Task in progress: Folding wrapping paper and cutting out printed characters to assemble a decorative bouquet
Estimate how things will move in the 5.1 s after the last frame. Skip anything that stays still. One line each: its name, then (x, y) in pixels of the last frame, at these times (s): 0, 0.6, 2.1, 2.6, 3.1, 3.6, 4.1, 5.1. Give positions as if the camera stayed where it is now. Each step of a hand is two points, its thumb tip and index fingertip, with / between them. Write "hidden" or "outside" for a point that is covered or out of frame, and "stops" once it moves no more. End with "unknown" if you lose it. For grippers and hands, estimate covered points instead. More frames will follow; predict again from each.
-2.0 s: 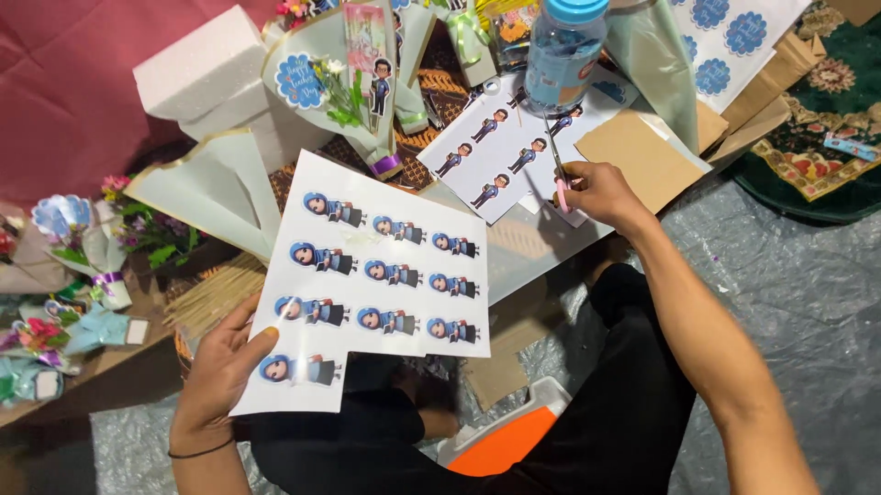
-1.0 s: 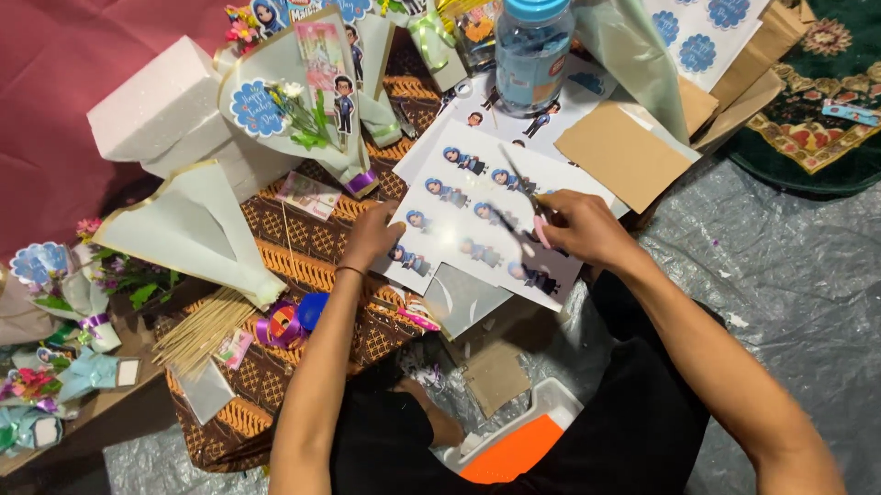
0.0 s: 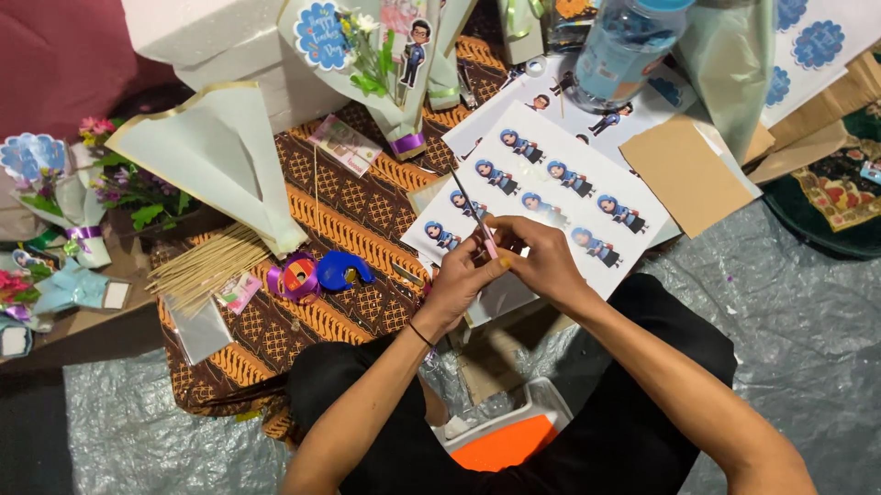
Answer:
pink-handled scissors: (482, 228) (484, 242) (523, 270) (520, 265) (512, 262) (505, 262) stops
left hand: (508, 261)/(500, 239) (509, 277)/(488, 240) (435, 238)/(434, 246) (441, 241)/(442, 242) (443, 245)/(442, 245) stops
right hand: (486, 248)/(487, 221) (493, 266)/(484, 229) (541, 278)/(534, 284) (533, 273)/(525, 280) (523, 269)/(518, 270) (516, 267)/(512, 268) (515, 267)/(512, 267) (515, 274)/(509, 259)

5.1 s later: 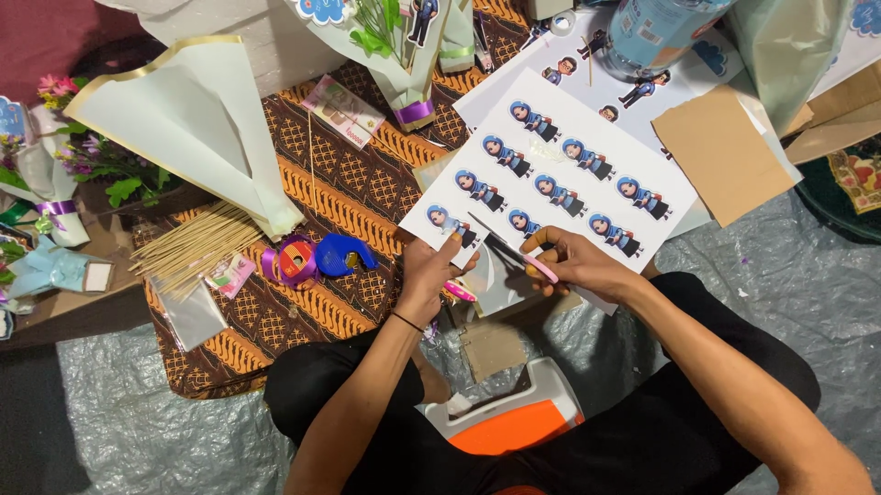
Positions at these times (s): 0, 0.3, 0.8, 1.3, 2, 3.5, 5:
sheet of printed blue-hijab characters: (555, 194) (554, 193) (554, 192) (549, 191) (553, 194) (567, 213) (549, 208)
pink-handled scissors: (519, 253) (518, 253) (517, 250) (515, 251) (519, 253) (510, 245) (486, 229)
left hand: (456, 238)/(455, 235) (455, 238)/(454, 235) (451, 227)/(455, 228) (451, 217)/(448, 227) (448, 220)/(454, 231) (463, 227)/(464, 235) (426, 210)/(427, 220)
right hand: (533, 269)/(526, 251) (530, 268)/(524, 250) (530, 263)/(525, 247) (527, 267)/(523, 246) (532, 264)/(524, 248) (523, 259)/(522, 239) (497, 244)/(498, 224)

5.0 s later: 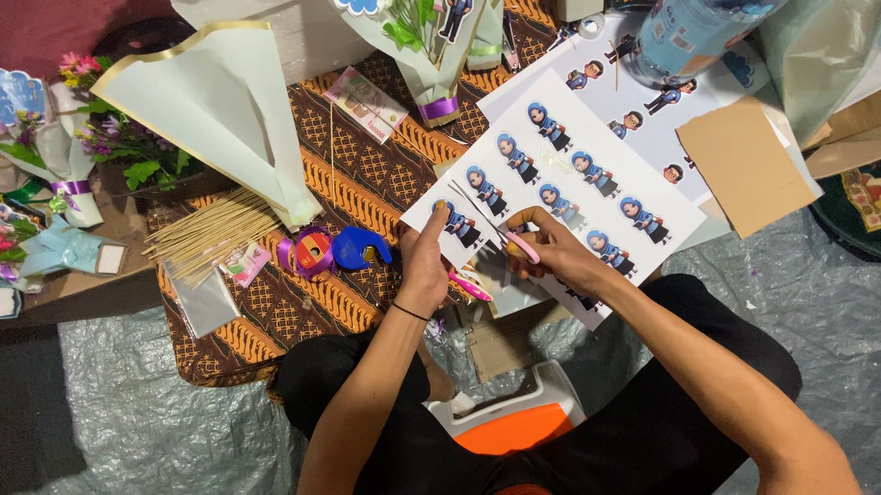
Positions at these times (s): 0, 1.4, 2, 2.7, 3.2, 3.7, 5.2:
sheet of printed blue-hijab characters: (563, 210) (581, 213) stops
pink-handled scissors: (501, 230) (499, 207) (481, 234) (466, 231) (468, 226) (458, 232) (458, 238)
single blue-hijab character cutout: hidden (445, 221) (425, 223) (404, 226) (386, 222) (396, 225) (394, 226)
left hand: (441, 208)/(440, 218) (443, 210)/(433, 206) (427, 210)/(427, 212) (405, 214)/(410, 223) (387, 206)/(390, 211) (396, 207)/(397, 218) (398, 209)/(397, 222)
right hand: (513, 245)/(512, 225) (503, 226)/(499, 204) (488, 256)/(481, 226) (473, 249)/(466, 226) (468, 244)/(464, 212) (468, 257)/(463, 214) (466, 255)/(470, 210)

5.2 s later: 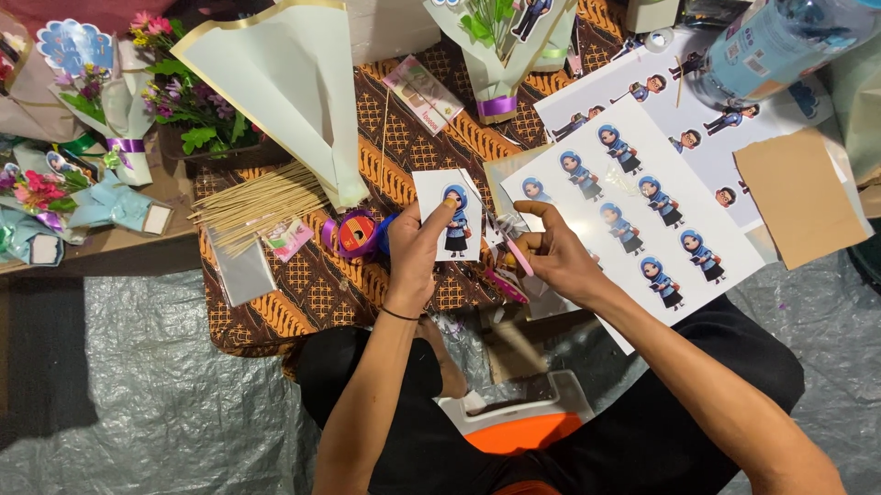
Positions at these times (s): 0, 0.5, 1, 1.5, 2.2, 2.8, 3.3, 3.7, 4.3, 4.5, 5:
pink-handled scissors: (504, 235) (503, 232) (504, 232) (503, 232) (502, 233) (501, 233) (504, 233) (505, 233) (518, 225) (526, 218) (549, 197)
single blue-hijab character cutout: (450, 216) (448, 215) (444, 212) (448, 215) (447, 214) (446, 215) (460, 225) (461, 226) (468, 226) (479, 236) (499, 263)
left hand: (457, 200)/(453, 212) (453, 198)/(448, 210) (447, 196)/(447, 203) (451, 198)/(448, 205) (448, 199)/(444, 210) (445, 198)/(443, 213) (471, 211)/(468, 219) (475, 212)/(474, 220) (477, 226)/(461, 203) (485, 234)/(469, 206) (503, 246)/(504, 216)
right hand: (512, 253)/(518, 208) (516, 252)/(519, 204) (518, 255)/(520, 205) (517, 253)/(519, 206) (517, 254)/(520, 205) (514, 255)/(517, 207) (514, 254)/(516, 204) (516, 254)/(517, 206) (518, 246)/(525, 197) (520, 238)/(534, 184) (527, 226)/(550, 190)

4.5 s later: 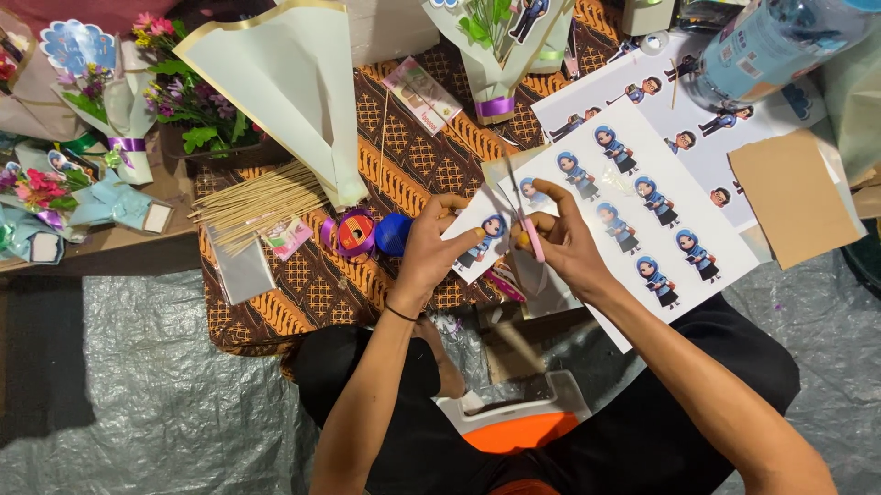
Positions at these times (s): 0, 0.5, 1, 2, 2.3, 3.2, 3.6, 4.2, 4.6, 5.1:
pink-handled scissors: (524, 217) (547, 196) (595, 170) (521, 228) stops
single blue-hijab character cutout: (478, 235) (497, 262) (518, 212) (452, 188) (462, 191) (465, 192) (463, 193) (462, 195) (462, 196) (470, 201)
left hand: (483, 233)/(468, 205) (501, 245)/(502, 215) (515, 241)/(515, 229) (468, 206)/(465, 196) (477, 215)/(467, 198) (480, 208)/(481, 199) (478, 210)/(473, 194) (478, 208)/(471, 196) (486, 211)/(477, 193) (495, 212)/(484, 189)
right hand: (519, 237)/(533, 183) (525, 225)/(548, 189) (561, 190)/(595, 171) (522, 252)/(528, 212) (522, 250)/(527, 208) (523, 248)/(530, 206) (520, 253)/(531, 205) (519, 254)/(533, 207) (519, 255)/(532, 204) (522, 247)/(534, 201)

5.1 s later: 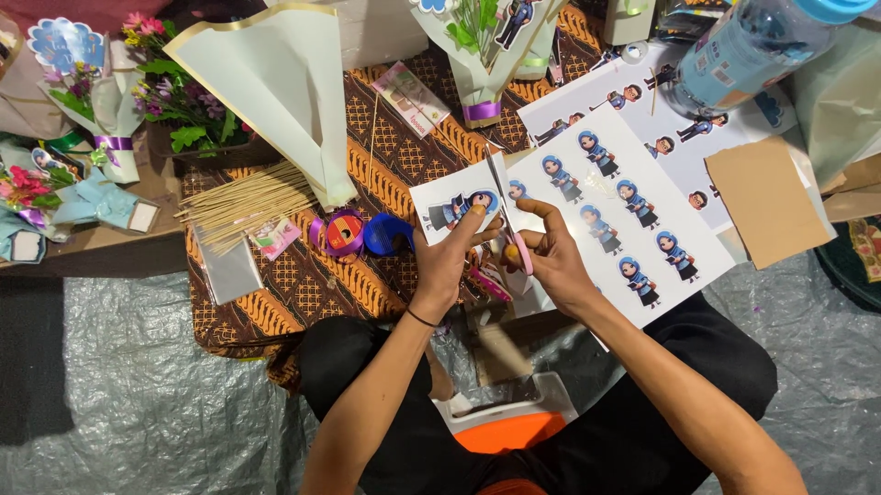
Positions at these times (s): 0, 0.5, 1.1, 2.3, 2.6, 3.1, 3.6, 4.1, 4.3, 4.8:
single blue-hijab character cutout: (458, 202) (450, 199) (440, 196) (442, 196) (442, 196) (441, 196) (439, 197) (439, 198) (440, 198) (449, 203)
left hand: (483, 212)/(472, 191) (475, 215)/(472, 204) (470, 210)/(459, 201) (471, 214)/(460, 200) (469, 214)/(459, 200) (469, 214)/(457, 200) (466, 214)/(454, 201) (467, 212)/(455, 197) (466, 215)/(455, 199) (475, 220)/(463, 206)

